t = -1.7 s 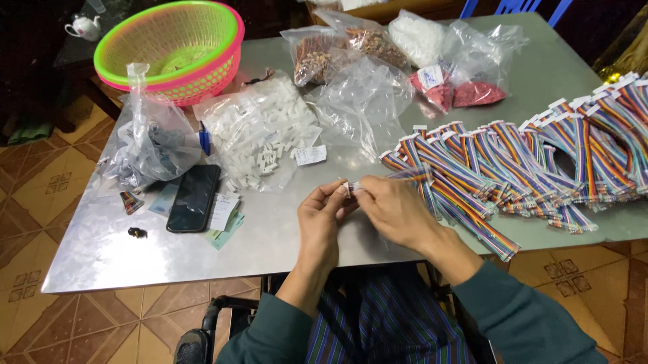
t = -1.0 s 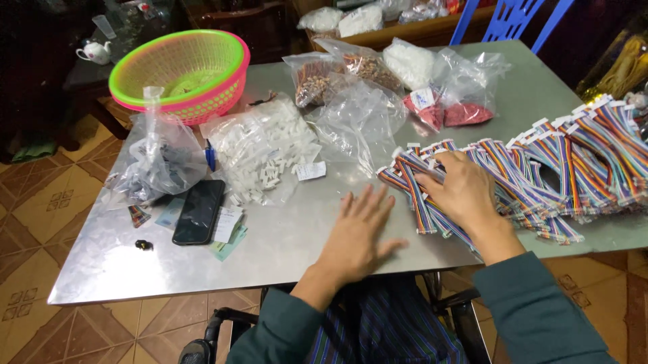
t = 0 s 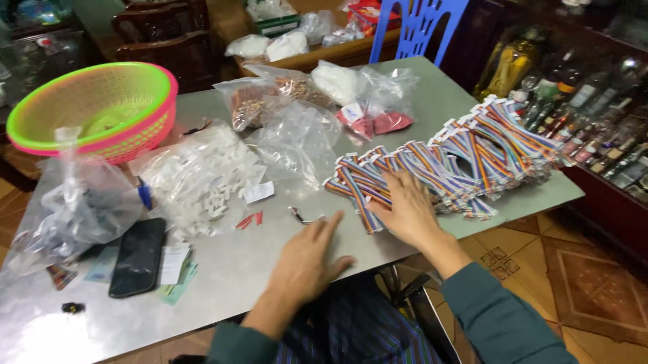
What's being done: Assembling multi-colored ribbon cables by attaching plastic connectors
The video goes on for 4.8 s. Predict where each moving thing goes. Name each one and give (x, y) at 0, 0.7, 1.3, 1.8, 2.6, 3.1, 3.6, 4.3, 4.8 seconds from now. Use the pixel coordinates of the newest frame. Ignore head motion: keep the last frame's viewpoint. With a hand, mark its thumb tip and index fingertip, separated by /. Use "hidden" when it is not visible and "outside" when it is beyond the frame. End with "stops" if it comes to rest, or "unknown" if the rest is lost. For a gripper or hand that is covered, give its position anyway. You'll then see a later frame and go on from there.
bundle of rainbow ribbon cables: (400, 182) (397, 189) (398, 183) (385, 189) (395, 190) (391, 192) (406, 166) (412, 160) (326, 230)
left hand: (354, 261)/(341, 212) (371, 235)/(363, 211) (391, 227)/(362, 189) (386, 224)/(362, 194) (387, 199)/(358, 174) (401, 188)/(384, 184) (422, 187)/(399, 162) (427, 179)/(389, 147) (334, 216)/(343, 211)
right hand: (370, 203)/(384, 172) (413, 240)/(410, 235) (386, 220)/(391, 204) (416, 194)/(433, 184) (397, 185)/(425, 194) (390, 178)/(394, 192) (393, 162)/(394, 163) (374, 170)/(389, 149) (338, 226)/(322, 195)

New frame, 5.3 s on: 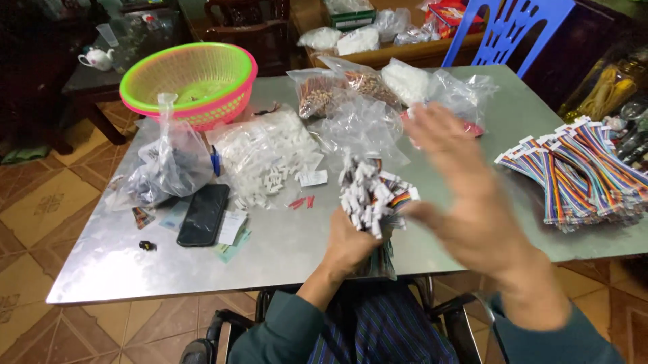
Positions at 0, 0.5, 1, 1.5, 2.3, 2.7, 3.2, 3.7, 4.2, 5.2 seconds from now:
bundle of rainbow ribbon cables: (371, 207) (377, 221) (293, 217) (294, 214) (297, 209) (299, 210) (299, 209) (302, 209) (301, 196) (341, 255)
clear plastic bag: (362, 131) (362, 131) (362, 131) (362, 131) (411, 111) (409, 133) stops
thin rubber band: hidden hidden hidden hidden hidden hidden hidden (320, 109) (325, 161) (346, 212)
left hand: (393, 223)/(384, 192) (392, 231)/(389, 207) (306, 205)/(304, 200) (308, 200)/(307, 195) (311, 199)/(311, 192) (314, 200)/(311, 193) (316, 200)/(314, 192) (316, 201)/(314, 192) (327, 178)/(319, 166) (371, 239)/(370, 231)
right hand: (406, 211)/(406, 122) (353, 235)/(350, 153) (361, 183)/(360, 167) (380, 127)/(406, 116) (419, 83)/(462, 62) (333, 140)/(330, 143) (328, 134)/(323, 137) (327, 104)/(326, 107) (331, 159)/(325, 149) (375, 231)/(326, 213)

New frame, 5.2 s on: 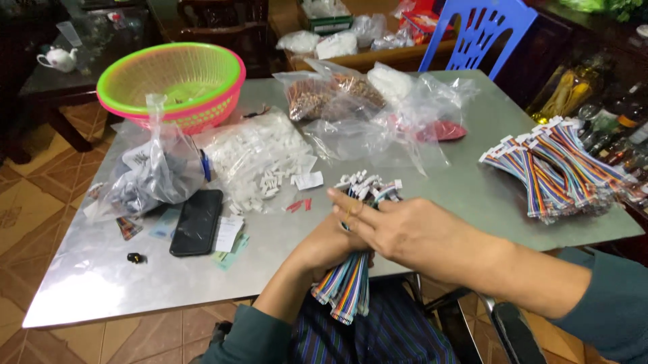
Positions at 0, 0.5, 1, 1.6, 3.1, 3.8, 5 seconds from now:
bundle of rainbow ribbon cables: (351, 253) (348, 255) (358, 250) (385, 255) (455, 299) (447, 228) (442, 221)
left hand: (378, 236)/(376, 228) (369, 248)/(364, 230) (368, 259)/(363, 238) (395, 275)/(397, 253) (459, 277)/(472, 266) (408, 171)/(438, 151) (442, 149)/(431, 117)
right hand: (386, 227)/(337, 212) (407, 237)/(341, 215) (426, 252)/(351, 195) (449, 265)/(383, 174) (457, 233)/(426, 203) (446, 213)/(433, 212) (425, 221)/(427, 195)

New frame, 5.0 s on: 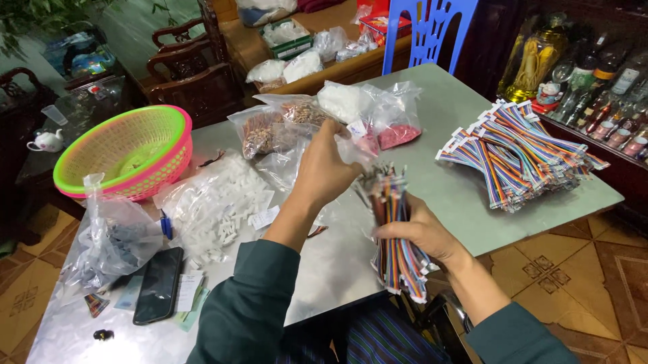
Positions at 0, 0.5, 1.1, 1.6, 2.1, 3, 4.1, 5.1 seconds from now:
bundle of rainbow ribbon cables: (395, 233) (391, 243) (396, 230) (382, 244) (320, 275) (328, 257) (328, 159) (328, 159)
clear plastic bag: (344, 162) (358, 177) (409, 191) (406, 222) (337, 248) (321, 215) (316, 151) (316, 151)
bundle of rainbow ribbon cables: hidden hidden hidden hidden hidden hidden (534, 154) (311, 309)
left hand: (365, 166)/(349, 136) (376, 147)/(383, 149) (404, 225)/(374, 200) (406, 262)/(391, 229) (341, 264)/(336, 237) (336, 260)/(328, 222) (318, 265)/(319, 265) (326, 342)/(332, 305)
right hand: (377, 237)/(377, 209) (364, 246)/(367, 215) (365, 229)/(365, 199) (362, 229)/(360, 216) (335, 251)/(317, 224) (326, 279)/(326, 251) (505, 159)/(542, 120) (338, 300)/(294, 273)

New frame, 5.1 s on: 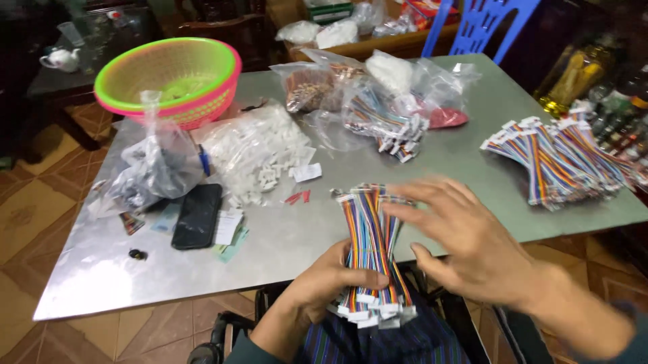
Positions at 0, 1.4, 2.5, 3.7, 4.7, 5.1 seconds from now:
bundle of rainbow ribbon cables: (371, 253) (408, 308) (328, 248) (318, 239) (297, 248) (273, 220)
left hand: (389, 282)/(387, 253) (401, 355)/(435, 310) (346, 267)/(351, 255) (340, 250)/(341, 237) (303, 260)/(321, 225) (285, 217)/(286, 214)
right hand: (408, 245)/(380, 210) (402, 225)/(365, 225) (381, 194)/(375, 186) (333, 222)/(338, 212) (337, 149)/(337, 142) (347, 201)/(349, 200)

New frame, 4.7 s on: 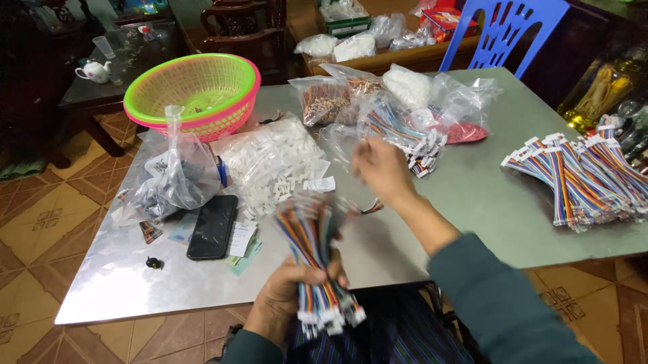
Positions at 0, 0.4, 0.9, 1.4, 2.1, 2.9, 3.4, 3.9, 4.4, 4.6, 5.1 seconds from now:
bundle of rainbow ribbon cables: (314, 265) (290, 235) (352, 215) (340, 217) (279, 228) (337, 212) (350, 212) (353, 211) (346, 211) stops
short black and red wire harness: (372, 208) (368, 214) (424, 207) (421, 206) (417, 200) (412, 193) (414, 197) (423, 197) (414, 222) (424, 217) (433, 209)
single rainbow ribbon cable: hidden hidden hidden hidden hidden hidden (368, 207) (407, 230) (400, 228) (404, 224) (406, 217)
left hand: (320, 278)/(339, 242) (303, 233)/(304, 229) (372, 219)/(360, 208) (357, 218)/(343, 202) (288, 229)/(281, 223) (349, 211)/(322, 199) (366, 203)/(326, 178) (367, 209)/(336, 180) (368, 200)/(307, 173) (362, 220)/(313, 168) (344, 228)/(311, 165)
right hand: (357, 165)/(356, 159) (365, 218)/(367, 216) (405, 209)/(411, 200) (402, 217)/(408, 196) (325, 228)/(312, 226) (404, 199)/(405, 180) (398, 202)/(397, 199) (403, 201)/(403, 199) (401, 229)/(412, 231) (408, 222)/(412, 226) (410, 212)/(410, 215)

